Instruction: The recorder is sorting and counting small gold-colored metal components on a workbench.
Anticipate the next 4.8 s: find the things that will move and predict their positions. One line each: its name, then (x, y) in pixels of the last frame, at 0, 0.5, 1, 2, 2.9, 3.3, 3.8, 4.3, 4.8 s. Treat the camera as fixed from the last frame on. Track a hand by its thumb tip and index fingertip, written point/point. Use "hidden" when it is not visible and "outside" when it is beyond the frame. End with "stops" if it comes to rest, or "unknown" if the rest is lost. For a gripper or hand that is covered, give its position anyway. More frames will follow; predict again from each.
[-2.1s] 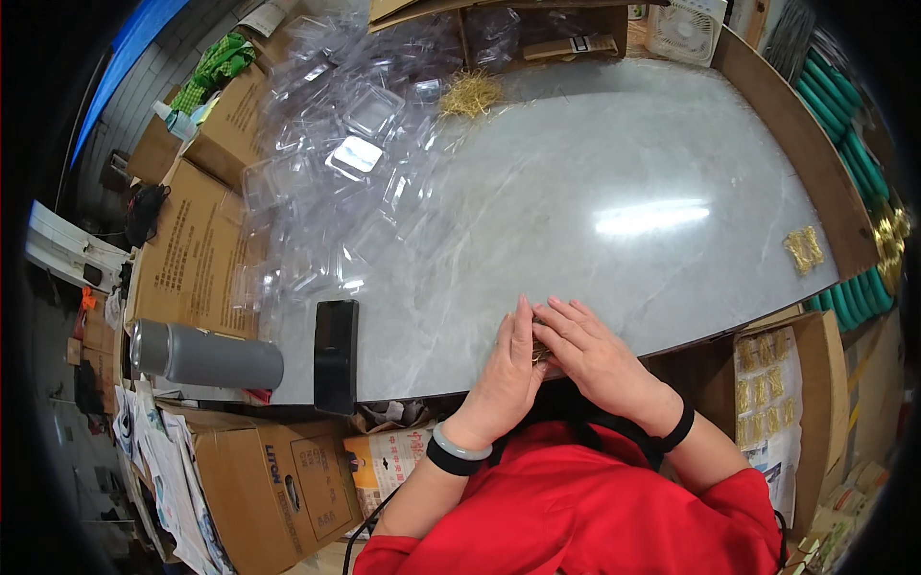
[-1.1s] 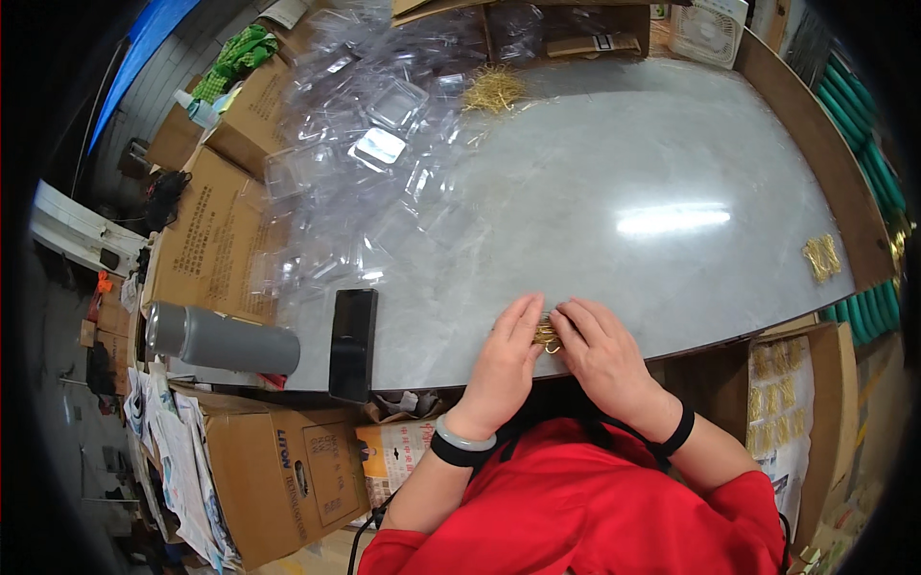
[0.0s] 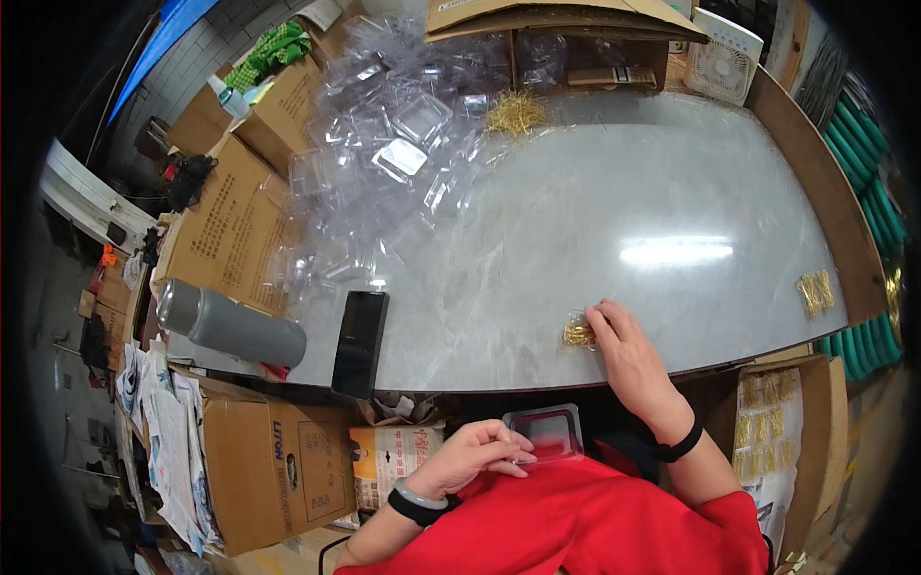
small bundle of gold pins: (578, 333) (530, 422) (525, 335) (537, 350) (542, 338) (541, 332) (513, 311) stops
clear plastic blister tray: (544, 433) (533, 419) (528, 335) (537, 350) (544, 338) (543, 332) (514, 313) stops
large tangled clump of gold pins: (514, 114) (514, 114) (514, 114) (514, 114) (514, 114) (514, 114) (514, 114) (550, 139) (617, 139)
left hand: (512, 437)/(510, 443) (526, 437)/(519, 426) (514, 356)/(503, 329) (547, 365)/(527, 311) (532, 358)/(523, 321) (541, 365)/(525, 322) (526, 356)/(506, 315) (522, 363)/(498, 315) (523, 349)/(493, 309)
right hand: (605, 343)/(591, 315) (566, 436)/(546, 410) (549, 357)/(540, 331) (554, 356)/(534, 328) (549, 371)/(549, 346) (555, 377)/(544, 340) (556, 134)/(548, 105) (579, 145)/(568, 134) (635, 147)/(635, 148)

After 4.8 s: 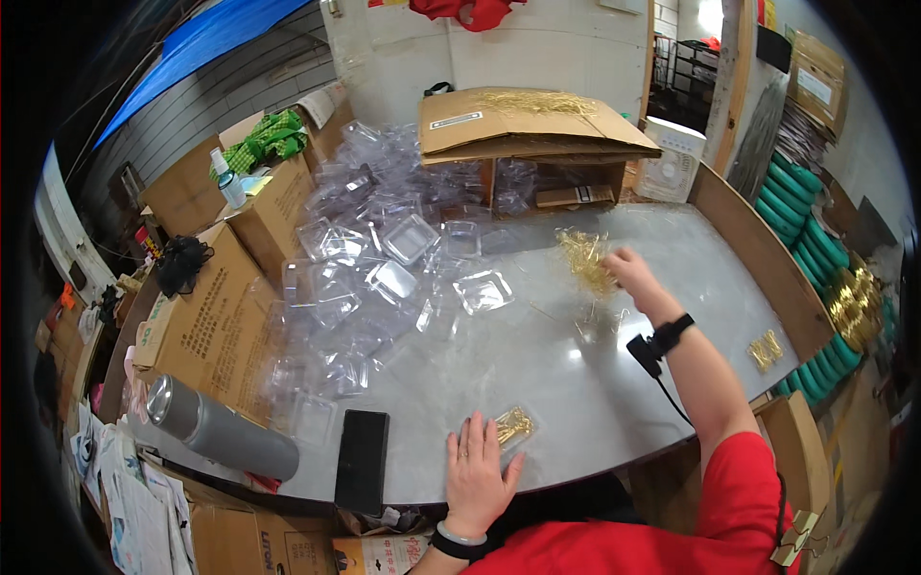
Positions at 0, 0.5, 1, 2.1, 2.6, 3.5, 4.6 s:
large tangled clump of gold pins: (587, 260) (589, 265) (588, 245) (597, 245) (593, 234) (574, 255) (579, 240)
left hand: (520, 455)/(489, 423) (517, 455)/(486, 423) (515, 458)/(483, 425) (514, 460)/(486, 424) (545, 465)/(531, 427) (540, 259)/(529, 263) (432, 245)/(447, 234)
right hand: (601, 264)/(599, 264) (612, 254)/(611, 258) (601, 236)/(595, 237) (607, 236)/(604, 242) (605, 227)/(599, 231) (574, 261)/(568, 242) (589, 229)/(578, 225)

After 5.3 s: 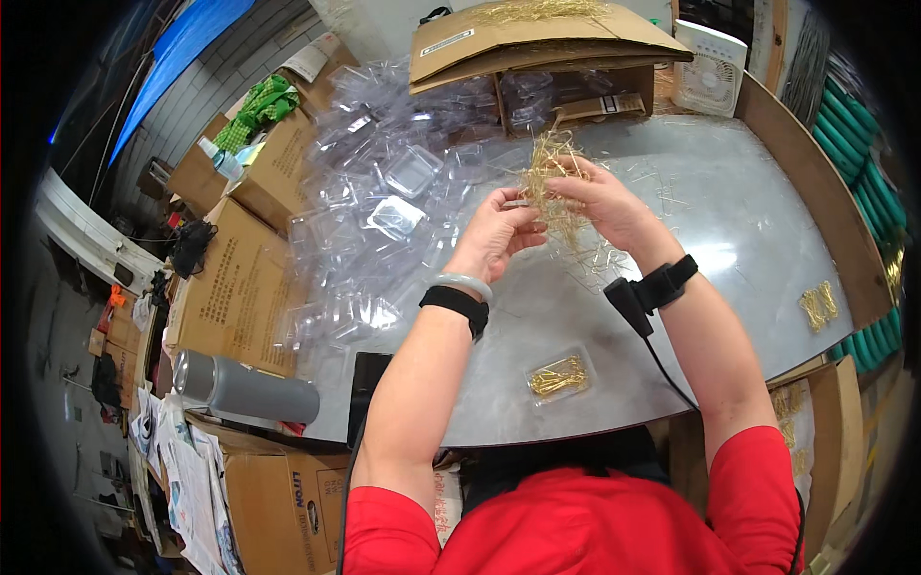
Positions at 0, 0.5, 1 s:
large tangled clump of gold pins: (554, 184) (568, 198) (557, 214)
left hand: (540, 208)/(520, 189) (501, 184)/(500, 184) (361, 153)/(372, 151)
right hand: (551, 179)/(539, 168) (569, 175)/(563, 169) (540, 225)/(534, 191)

